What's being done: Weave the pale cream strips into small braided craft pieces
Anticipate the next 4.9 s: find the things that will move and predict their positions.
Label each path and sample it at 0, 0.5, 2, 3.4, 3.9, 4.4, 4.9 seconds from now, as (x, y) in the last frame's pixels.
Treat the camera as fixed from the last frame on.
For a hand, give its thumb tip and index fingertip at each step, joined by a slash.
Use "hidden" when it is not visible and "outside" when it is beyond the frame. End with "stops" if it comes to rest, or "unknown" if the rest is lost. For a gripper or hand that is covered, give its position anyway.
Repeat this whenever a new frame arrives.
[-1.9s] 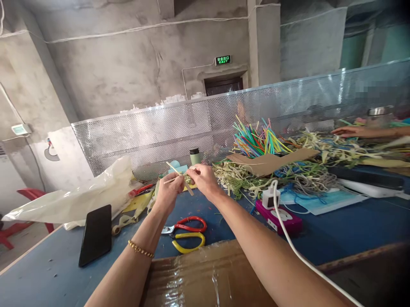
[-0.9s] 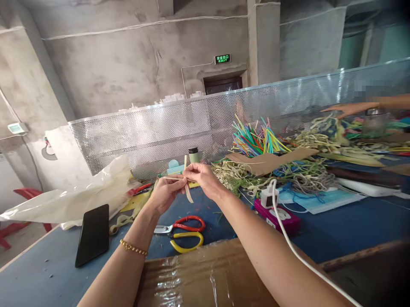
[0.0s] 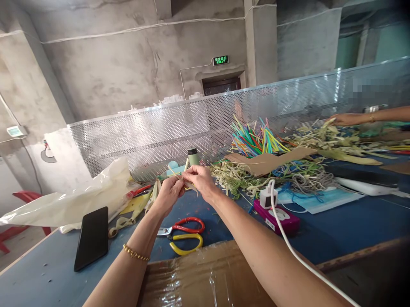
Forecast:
pale cream woven strip: (183, 177) (183, 178) (181, 177) (177, 173) (176, 174) (174, 174) (171, 174)
left hand: (186, 180)/(185, 188) (186, 181)/(187, 187) (185, 180)/(185, 180) (181, 176)/(178, 173) (179, 175)/(178, 174) (177, 174)/(175, 173) (175, 173)/(172, 174)
right hand: (180, 173)/(185, 175) (182, 174)/(187, 176) (182, 175)/(186, 179) (180, 174)/(181, 179) (179, 176)/(181, 183) (178, 178)/(179, 186) (174, 181)/(175, 189)

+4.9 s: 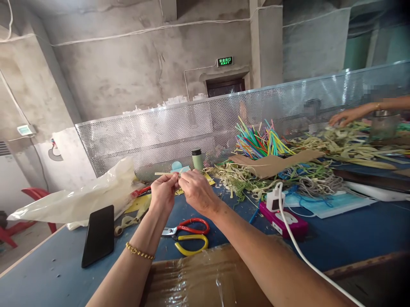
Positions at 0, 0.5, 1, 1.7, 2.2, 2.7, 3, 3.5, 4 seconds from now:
pale cream woven strip: (177, 175) (178, 175) (184, 178) stops
left hand: (181, 174)/(178, 175) (181, 175)/(179, 175) (187, 174)/(187, 179) (188, 178)/(188, 179) (190, 180)/(189, 184) (185, 175)/(184, 182) (187, 178)/(186, 181) (189, 180)/(189, 186) (189, 180)/(188, 186)
right hand: (180, 182)/(180, 190) (185, 171)/(187, 180) (187, 176)/(187, 183) (188, 172)/(189, 177) (186, 177)/(187, 180) (185, 179)/(190, 186) (188, 180)/(189, 185) (188, 181)/(188, 184) (189, 180)/(191, 175)

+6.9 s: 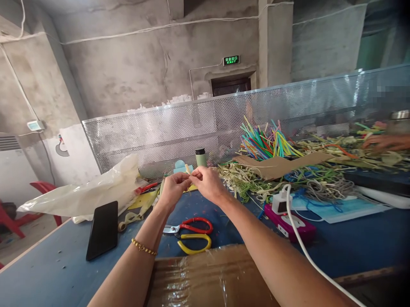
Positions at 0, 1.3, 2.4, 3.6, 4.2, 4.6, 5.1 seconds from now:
pale cream woven strip: (189, 174) (192, 172) (196, 177) (195, 180) stops
right hand: (191, 177)/(191, 177) (191, 175)/(193, 177) (194, 171)/(200, 175) (195, 167)/(196, 173) (197, 172)/(196, 177) (196, 181)/(193, 175) (200, 174)/(196, 172)

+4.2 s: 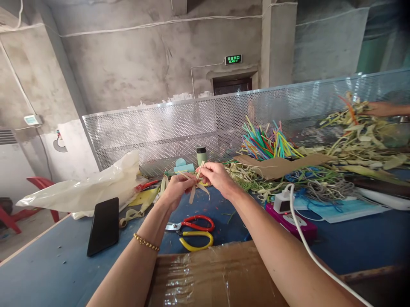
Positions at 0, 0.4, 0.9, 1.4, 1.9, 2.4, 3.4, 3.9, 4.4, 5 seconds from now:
pale cream woven strip: (197, 179) (198, 180) (197, 178) (197, 178) (198, 180) (193, 180) (191, 172) (190, 170) (192, 169) (190, 172)
left hand: (200, 179)/(199, 183) (200, 179)/(200, 185) (202, 180)/(199, 184) (201, 178)/(197, 183) (203, 179)/(200, 184) (199, 176)/(198, 182) (195, 174)/(192, 173) (193, 172)/(188, 172) (194, 177)/(193, 169) (191, 165)/(194, 173)
right hand: (200, 170)/(198, 175) (199, 178)/(196, 173) (203, 172)/(199, 170) (198, 170)/(199, 172) (200, 168)/(202, 169) (197, 172)/(195, 174) (194, 172)/(193, 176) (194, 174)/(193, 180) (194, 173)/(194, 174) (195, 169)/(192, 173)

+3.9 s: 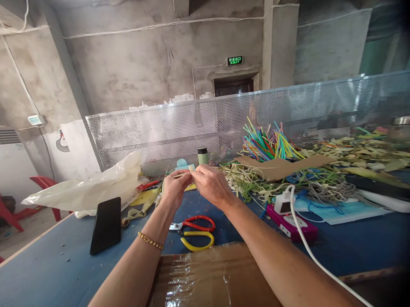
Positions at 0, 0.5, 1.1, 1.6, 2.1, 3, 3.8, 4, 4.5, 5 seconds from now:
pale cream woven strip: (192, 171) (194, 169) (192, 172) (190, 170) (189, 172) (190, 178) (189, 179) (188, 178) (186, 175) (192, 176)
right hand: (195, 175)/(195, 180) (196, 174)/(195, 174) (197, 170)/(194, 174) (201, 173)/(191, 171) (190, 178)/(188, 180) (193, 176)/(194, 181) (192, 179)/(192, 183) (193, 178)/(192, 183) (190, 178)/(189, 185) (194, 174)/(197, 175)

